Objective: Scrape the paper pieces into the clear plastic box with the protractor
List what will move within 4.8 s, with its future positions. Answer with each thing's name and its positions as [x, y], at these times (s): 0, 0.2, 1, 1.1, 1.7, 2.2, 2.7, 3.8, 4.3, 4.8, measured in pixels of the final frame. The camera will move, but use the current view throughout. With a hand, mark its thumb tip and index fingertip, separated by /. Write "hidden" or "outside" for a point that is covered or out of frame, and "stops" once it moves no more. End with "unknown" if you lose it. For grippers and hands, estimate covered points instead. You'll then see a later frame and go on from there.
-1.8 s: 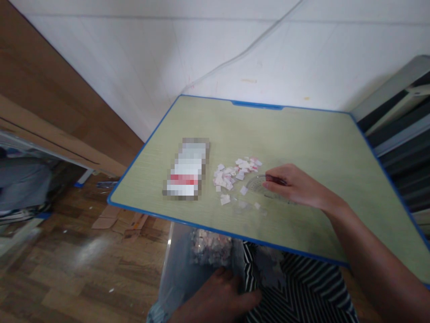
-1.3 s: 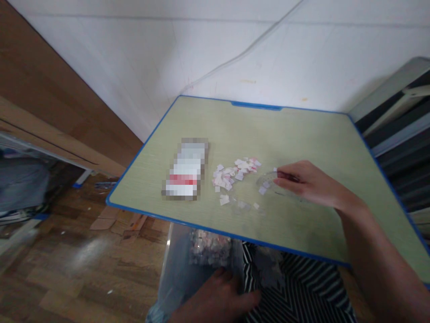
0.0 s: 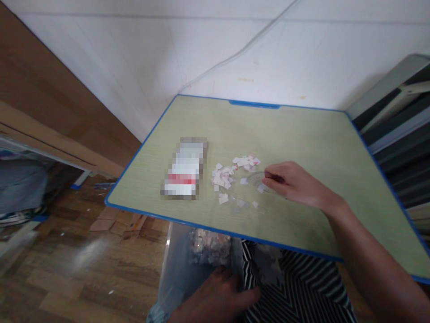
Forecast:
clear plastic protractor: [265, 184] [270, 181] [267, 183] [267, 183] [270, 188] [287, 178] [282, 187] [282, 184] [292, 179] [285, 161]
right hand: [262, 179]/[278, 187] [267, 177]/[284, 186] [264, 177]/[278, 185] [264, 178]/[279, 185] [266, 183]/[281, 191] [278, 177]/[296, 186] [277, 180]/[295, 188] [276, 181]/[294, 188] [283, 173]/[303, 182] [285, 162]/[283, 168]

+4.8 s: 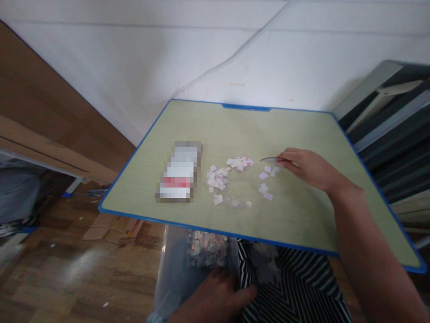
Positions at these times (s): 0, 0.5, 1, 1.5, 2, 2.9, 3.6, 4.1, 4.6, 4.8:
clear plastic protractor: [277, 161] [267, 187] [277, 178] [291, 184] [290, 212] [294, 237] [252, 200] [249, 187] [245, 176] [251, 180]
left hand: [235, 308]/[252, 293] [234, 306]/[251, 294] [234, 310]/[252, 293] [229, 306]/[252, 293] [228, 305]/[252, 289] [228, 304]/[252, 290] [232, 304]/[253, 290] [248, 303]/[256, 289] [252, 294]/[249, 284] [255, 293]/[250, 280]
right hand: [277, 162]/[276, 168] [266, 187]/[269, 198] [281, 177]/[280, 186] [289, 187]/[291, 193] [287, 210]/[294, 216] [290, 233]/[298, 242] [254, 199]/[259, 205] [244, 184]/[255, 188] [243, 175]/[249, 181] [250, 178]/[258, 183]

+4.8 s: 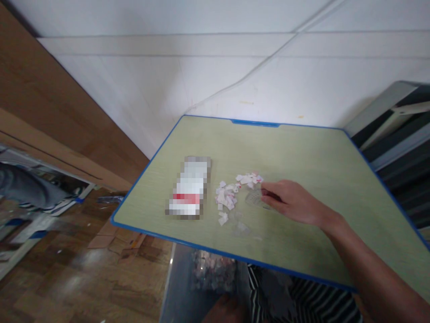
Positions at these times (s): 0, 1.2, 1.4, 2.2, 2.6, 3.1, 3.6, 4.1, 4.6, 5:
clear plastic protractor: [261, 197] [264, 195] [256, 200] [264, 229] [243, 225] [256, 242] [254, 229] [245, 234] [239, 237] [239, 234]
right hand: [260, 196]/[269, 202] [264, 194]/[274, 201] [256, 198]/[266, 205] [265, 224]/[279, 239] [245, 218]/[256, 232] [257, 243]/[267, 258] [254, 225]/[264, 238] [246, 233]/[256, 244] [239, 237]/[253, 248] [238, 233]/[253, 243]

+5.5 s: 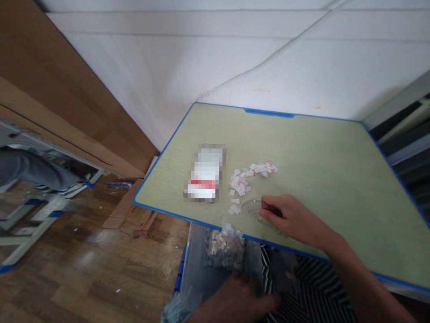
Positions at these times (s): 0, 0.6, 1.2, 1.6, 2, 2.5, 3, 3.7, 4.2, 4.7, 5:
clear plastic protractor: [259, 212] [265, 217] [256, 210] [256, 211] [291, 232] [273, 212] [283, 229] [284, 218] [308, 225] [300, 226] [252, 208]
left hand: [262, 315]/[273, 302] [259, 318]/[274, 300] [261, 318]/[275, 299] [261, 318]/[275, 302] [260, 316]/[274, 301] [257, 314]/[276, 302] [253, 311]/[275, 298] [250, 313]/[273, 300] [246, 312]/[274, 299] [250, 311]/[275, 299] [257, 318]/[276, 303]
right hand: [260, 210]/[273, 220] [265, 215]/[279, 226] [256, 211]/[268, 219] [254, 211]/[264, 220] [288, 228]/[305, 243] [273, 208]/[289, 217] [284, 227]/[302, 242] [281, 214]/[273, 224] [307, 224]/[312, 237] [301, 226]/[299, 236] [253, 207]/[254, 216]

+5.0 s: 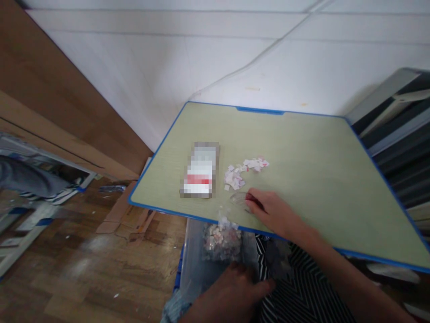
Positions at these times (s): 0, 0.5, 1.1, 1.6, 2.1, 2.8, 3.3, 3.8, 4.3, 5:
clear plastic protractor: [246, 202] [228, 217] [249, 199] [254, 191] [262, 198] [259, 200] [260, 198] [260, 201] [266, 204] [265, 200]
right hand: [247, 201]/[249, 209] [230, 214]/[234, 222] [252, 197]/[255, 205] [255, 191]/[258, 199] [263, 196]/[267, 205] [262, 199]/[266, 210] [264, 196]/[268, 206] [262, 200]/[267, 209] [266, 202]/[272, 211] [267, 199]/[271, 207]

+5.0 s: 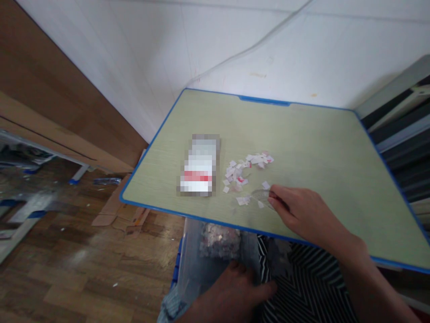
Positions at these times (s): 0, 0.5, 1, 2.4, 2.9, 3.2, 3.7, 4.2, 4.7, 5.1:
clear plastic protractor: [268, 198] [279, 200] [275, 206] [277, 194] [277, 179] [273, 198] [257, 201] [278, 205] [299, 211] [305, 206]
left hand: [257, 309]/[273, 289] [256, 304]/[274, 288] [254, 303]/[272, 289] [252, 301]/[272, 290] [249, 298]/[273, 288] [249, 300]/[272, 290] [251, 300]/[272, 289] [250, 298]/[272, 289] [248, 296]/[271, 288] [247, 296]/[271, 287]
right hand: [271, 198]/[275, 206] [283, 198]/[288, 207] [279, 204]/[284, 215] [288, 195]/[285, 204] [281, 180]/[280, 186] [281, 196]/[277, 203] [269, 198]/[262, 203] [287, 199]/[278, 210] [306, 205]/[297, 215] [314, 200]/[302, 208]

